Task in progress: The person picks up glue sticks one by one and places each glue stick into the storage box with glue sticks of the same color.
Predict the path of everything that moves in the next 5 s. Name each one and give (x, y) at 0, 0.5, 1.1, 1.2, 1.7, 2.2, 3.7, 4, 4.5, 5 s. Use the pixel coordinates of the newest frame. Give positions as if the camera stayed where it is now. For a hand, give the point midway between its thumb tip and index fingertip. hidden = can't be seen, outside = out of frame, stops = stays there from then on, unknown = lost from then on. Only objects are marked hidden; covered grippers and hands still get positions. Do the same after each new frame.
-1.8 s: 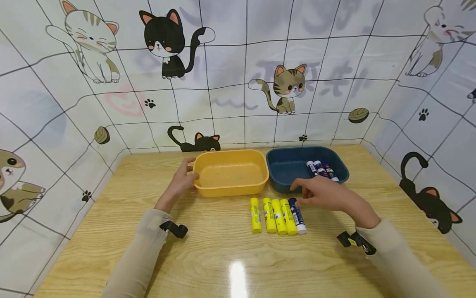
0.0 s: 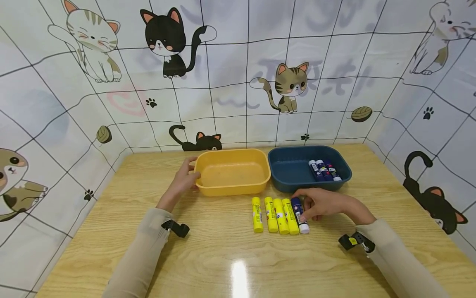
dark blue glue stick: (300, 215) (301, 214) (301, 210) (300, 209) (298, 205) (296, 197) (297, 172) (300, 161) (304, 152) (303, 151)
right hand: (298, 210) (298, 209) (298, 206) (298, 206) (296, 201) (294, 192) (299, 165) (302, 154) (304, 145) (303, 145)

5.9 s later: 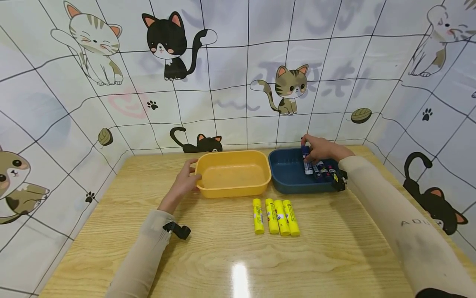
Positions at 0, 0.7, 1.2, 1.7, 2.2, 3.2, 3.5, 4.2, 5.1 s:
dark blue glue stick: (307, 161) (309, 166) (310, 172) stops
right hand: (305, 153) (307, 159) (308, 163) (307, 166) (307, 164) (290, 190) (290, 201) (291, 208) (290, 213)

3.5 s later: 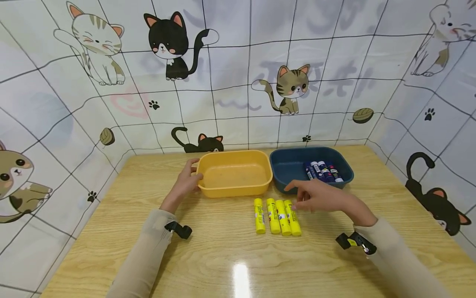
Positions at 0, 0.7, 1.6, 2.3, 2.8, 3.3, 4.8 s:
yellow glue stick: (293, 218) (293, 218) (292, 218) (295, 215) (295, 214) (295, 210) (292, 198)
right hand: (292, 201) (292, 207) (291, 213) (294, 213) (294, 213) (293, 208) (293, 192)

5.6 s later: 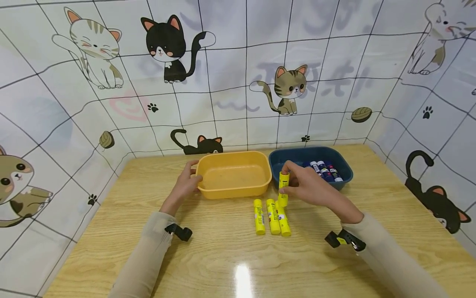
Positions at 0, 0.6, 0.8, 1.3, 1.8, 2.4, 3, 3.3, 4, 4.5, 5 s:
yellow glue stick: (283, 190) (266, 169) (262, 164) (257, 164) (257, 166) (259, 170) (261, 174) stops
right hand: (284, 185) (268, 164) (264, 159) (257, 160) (256, 161) (257, 162) (258, 166) (259, 168) (259, 172) (259, 173) (255, 167)

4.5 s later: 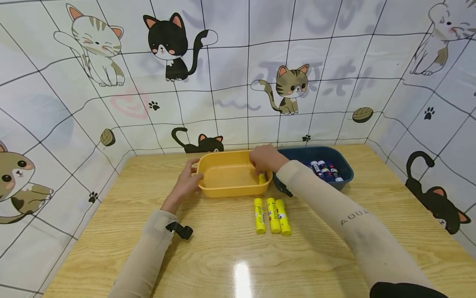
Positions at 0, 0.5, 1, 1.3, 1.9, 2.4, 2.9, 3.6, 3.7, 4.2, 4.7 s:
right hand: (260, 172) (256, 166) (270, 179) (279, 197) (283, 208) (283, 212) (282, 213) (284, 212) (284, 212) (285, 209) (284, 206)

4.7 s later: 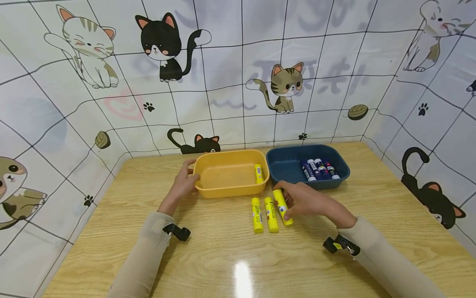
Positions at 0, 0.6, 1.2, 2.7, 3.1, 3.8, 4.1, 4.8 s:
yellow glue stick: (283, 207) (282, 204) (282, 202) (282, 192) (278, 186) (263, 171) (260, 162) (253, 157)
right hand: (281, 205) (281, 200) (280, 196) (280, 186) (276, 180) (263, 163) (259, 156) (251, 151)

